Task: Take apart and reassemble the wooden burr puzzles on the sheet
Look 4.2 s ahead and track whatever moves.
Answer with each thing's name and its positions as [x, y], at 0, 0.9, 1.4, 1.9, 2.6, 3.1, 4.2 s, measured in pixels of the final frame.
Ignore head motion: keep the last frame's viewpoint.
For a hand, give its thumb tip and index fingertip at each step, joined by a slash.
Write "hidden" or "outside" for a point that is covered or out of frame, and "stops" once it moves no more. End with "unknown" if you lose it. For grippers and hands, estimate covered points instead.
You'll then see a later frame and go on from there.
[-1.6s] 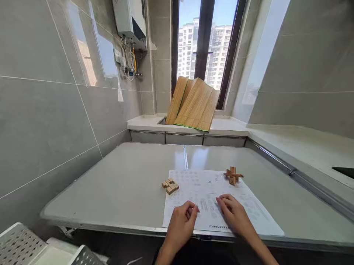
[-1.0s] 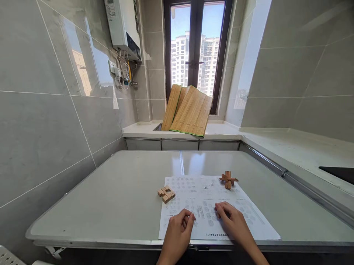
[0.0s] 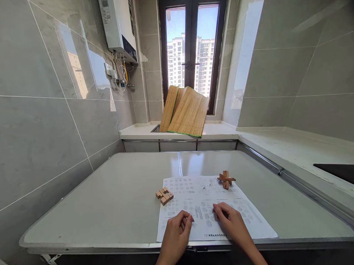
light wooden burr puzzle: [164, 196] [164, 196] [168, 192] [199, 206] [200, 209] stops
left hand: [193, 215]/[194, 226] [172, 200]/[167, 190] [170, 195]/[166, 184] [203, 216]/[201, 198] [200, 223]/[197, 200] [202, 224]/[196, 198] [203, 225]/[196, 200]
right hand: [214, 205]/[218, 219] [215, 204]/[219, 219] [215, 203]/[219, 218] [216, 202]/[218, 217] [209, 219]/[206, 210] [209, 217]/[207, 203] [214, 205]/[212, 200]

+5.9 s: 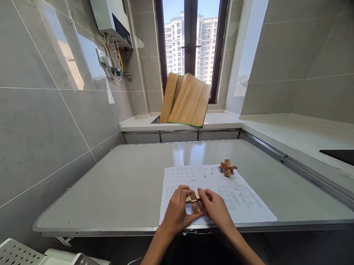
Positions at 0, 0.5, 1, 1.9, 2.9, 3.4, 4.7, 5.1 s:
light wooden burr puzzle: [193, 201] [191, 200] [191, 200] [189, 195] [190, 196] [189, 197] [192, 200] [196, 197]
left hand: [202, 214]/[195, 194] [204, 214]/[192, 193] [202, 213]/[192, 193] [198, 203]/[186, 189] [200, 205]/[189, 193] [201, 208]/[190, 193] [191, 187]/[195, 189] [205, 209]/[199, 189]
right hand: [197, 188]/[200, 202] [194, 193]/[196, 199] [193, 191]/[196, 200] [199, 202]/[200, 201] [199, 202]/[194, 186] [198, 202]/[191, 185] [199, 205]/[191, 191] [202, 203]/[195, 184]

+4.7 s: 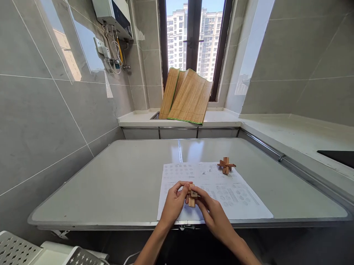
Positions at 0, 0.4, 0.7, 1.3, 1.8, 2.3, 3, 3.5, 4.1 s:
light wooden burr puzzle: [191, 196] [195, 193] [196, 193] [201, 190] [236, 179] stops
left hand: [190, 183]/[194, 186] [204, 205]/[199, 185] [204, 208]/[196, 184] [199, 207]/[193, 177] [175, 198]/[176, 193] [171, 194]/[172, 193] stops
right hand: [198, 201]/[190, 187] [201, 199]/[195, 181] [207, 191]/[199, 179] [209, 186]/[205, 191] [241, 177]/[242, 184] [230, 186]/[238, 196] [215, 190]/[225, 201] stops

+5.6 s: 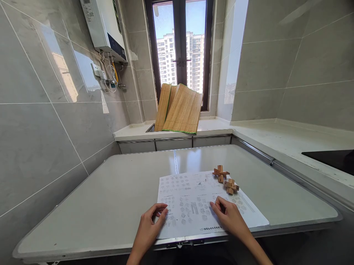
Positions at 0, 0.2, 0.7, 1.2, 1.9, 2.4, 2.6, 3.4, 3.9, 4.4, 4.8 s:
reddish-brown wooden cross puzzle: [221, 174] [221, 174] [221, 174] [221, 174] [221, 174] [221, 174] [221, 174] [221, 174] [221, 174] [220, 175] [204, 175]
right hand: [211, 202]/[221, 213] [211, 202]/[221, 212] [211, 202]/[222, 212] [211, 202]/[222, 213] [211, 203]/[221, 212] [211, 202]/[222, 212] [211, 202]/[221, 212] [211, 202]/[221, 212] [214, 196]/[224, 205] [223, 174]/[225, 176] [209, 173]/[210, 177]

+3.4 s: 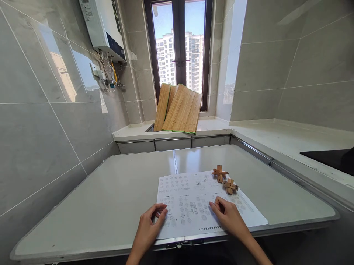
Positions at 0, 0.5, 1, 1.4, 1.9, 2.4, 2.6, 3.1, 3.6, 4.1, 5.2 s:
reddish-brown wooden cross puzzle: [220, 174] [220, 174] [219, 175] [203, 176] [186, 210] [185, 208] [186, 203] [180, 204] [181, 209] [189, 216] [196, 198]
left hand: [167, 209]/[168, 208] [166, 210]/[167, 209] [166, 210]/[167, 209] [166, 210]/[168, 210] [197, 232]/[188, 194] [194, 225]/[188, 196] [195, 220]/[186, 191] [187, 220]/[179, 191] [190, 226]/[180, 196] [199, 243]/[190, 203] [195, 193]/[197, 205]
right hand: [211, 202]/[221, 212] [213, 195]/[223, 204] [223, 174]/[224, 176] [208, 173]/[210, 177] [195, 207]/[189, 209] [192, 202]/[190, 203] [193, 194]/[189, 191] [198, 196]/[198, 190] [203, 201]/[198, 196] [197, 205]/[194, 206] [204, 194]/[202, 195]

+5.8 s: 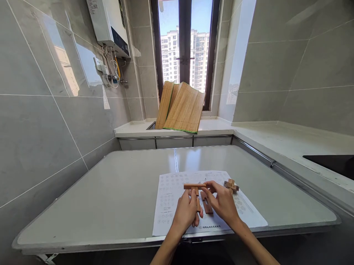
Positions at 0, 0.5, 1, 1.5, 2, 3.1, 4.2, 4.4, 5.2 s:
reddish-brown wooden cross puzzle: [198, 196] [201, 192] [205, 201] [206, 202] [197, 195] [166, 181] stops
left hand: [198, 188]/[198, 199] [200, 189]/[200, 201] [196, 193]/[195, 201] [204, 196]/[201, 190] [205, 203]/[201, 190] [187, 195]/[187, 198] [188, 204]/[183, 215] stops
right hand: [204, 187]/[203, 188] [204, 186]/[205, 188] [223, 198]/[225, 200] [216, 203]/[214, 203] [216, 204]/[212, 206] [217, 204]/[214, 207] [221, 205]/[216, 207] [221, 204]/[216, 207] [235, 183]/[238, 189]

